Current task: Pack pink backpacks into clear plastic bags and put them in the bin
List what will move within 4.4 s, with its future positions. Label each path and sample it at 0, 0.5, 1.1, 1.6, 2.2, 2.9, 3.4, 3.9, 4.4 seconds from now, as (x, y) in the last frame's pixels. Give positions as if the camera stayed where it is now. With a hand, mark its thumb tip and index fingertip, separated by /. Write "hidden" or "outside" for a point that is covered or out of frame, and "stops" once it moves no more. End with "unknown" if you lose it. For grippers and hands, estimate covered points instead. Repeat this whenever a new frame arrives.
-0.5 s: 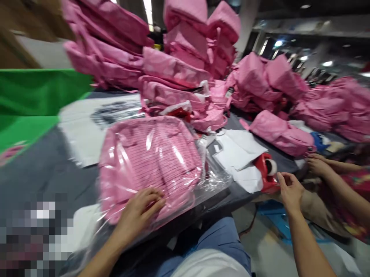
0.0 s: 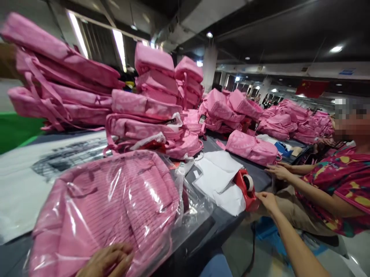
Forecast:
pink backpack in clear plastic bag: (110, 215) (112, 215) (115, 216) (120, 210) (123, 212) hidden hidden (112, 214) (115, 215)
right hand: (254, 188)/(256, 196) (254, 209)/(258, 216) (156, 232)/(159, 228) (159, 243)/(160, 232) (168, 232)/(176, 221) (255, 188)/(255, 194) (253, 188)/(255, 194) (254, 202)/(257, 213) outside/(109, 271)

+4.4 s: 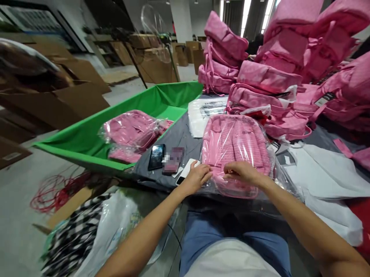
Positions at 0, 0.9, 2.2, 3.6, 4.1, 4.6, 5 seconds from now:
pink backpack in clear plastic bag: (236, 152) (240, 153) (161, 92) (134, 128) stops
pink backpack: (269, 77) (269, 77) (269, 77) (269, 75) (261, 119) (251, 185) (249, 177)
left hand: (213, 172)/(212, 177) (203, 156)/(200, 155) unknown
right hand: (223, 177)/(229, 178) (254, 173)/(255, 174) (195, 132)/(200, 117) (274, 67)/(282, 73) unknown

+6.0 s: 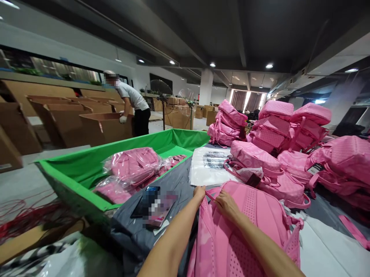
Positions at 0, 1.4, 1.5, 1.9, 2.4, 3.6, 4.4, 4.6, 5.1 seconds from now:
pink backpack: (246, 231) (256, 249) (260, 248) (261, 232) (260, 234) (250, 247) (248, 234) (249, 245) (246, 231)

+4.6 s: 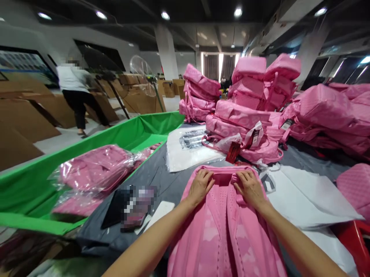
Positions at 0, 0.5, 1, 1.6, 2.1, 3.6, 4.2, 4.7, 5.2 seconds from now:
pink backpack: (224, 223) (224, 221) (222, 210) (227, 209) (228, 207) (216, 184) (215, 184) (225, 202) (225, 205)
left hand: (213, 179)/(216, 175) (217, 175)/(216, 178) (222, 170)/(223, 164) (222, 166)/(219, 165) (220, 167)/(219, 167) (208, 165)/(207, 166) (215, 175)/(214, 170) (231, 220)/(229, 224) (222, 198)/(226, 197)
right hand: (236, 181)/(234, 174) (232, 180)/(234, 178) (227, 178)/(231, 172) (244, 173)/(241, 167) (240, 174)/(235, 165) (214, 163)/(217, 161) (210, 194)/(208, 182) (220, 198)/(215, 193) (229, 234)/(226, 233)

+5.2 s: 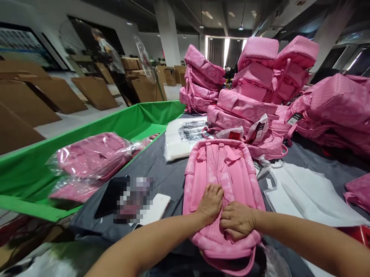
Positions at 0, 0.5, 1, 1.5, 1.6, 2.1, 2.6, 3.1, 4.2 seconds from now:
pink backpack: (223, 200) (220, 206) (217, 218) (216, 214) (217, 209) (213, 184) (217, 184) (222, 189) (214, 215)
clear plastic bag with black print: hidden hidden hidden hidden hidden (187, 134) (189, 137) (187, 135) (202, 204)
left hand: (220, 193)/(224, 192) (219, 216)/(220, 199) (224, 258)/(219, 208) (222, 184)/(219, 167) (225, 188)/(221, 170) (222, 191)/(219, 171) (220, 187)/(218, 167) (219, 183)/(220, 169) outside/(227, 264)
right hand: (225, 229)/(222, 228) (216, 247)/(217, 245) (222, 186)/(223, 169) (227, 196)/(226, 181) (228, 193)/(225, 184) (196, 145)/(198, 144) (198, 138)/(201, 140) (215, 123)/(221, 127) (220, 216)/(224, 213)

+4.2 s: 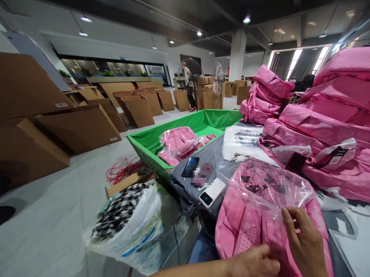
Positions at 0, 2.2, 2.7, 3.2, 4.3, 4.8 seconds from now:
clear plastic bag with black print: (272, 196) (256, 198) (251, 178) (279, 140) (263, 206) (264, 212)
right hand: (285, 215)/(284, 218) (356, 238)/(362, 219) (330, 197)/(332, 199) (356, 177)/(362, 176) unknown

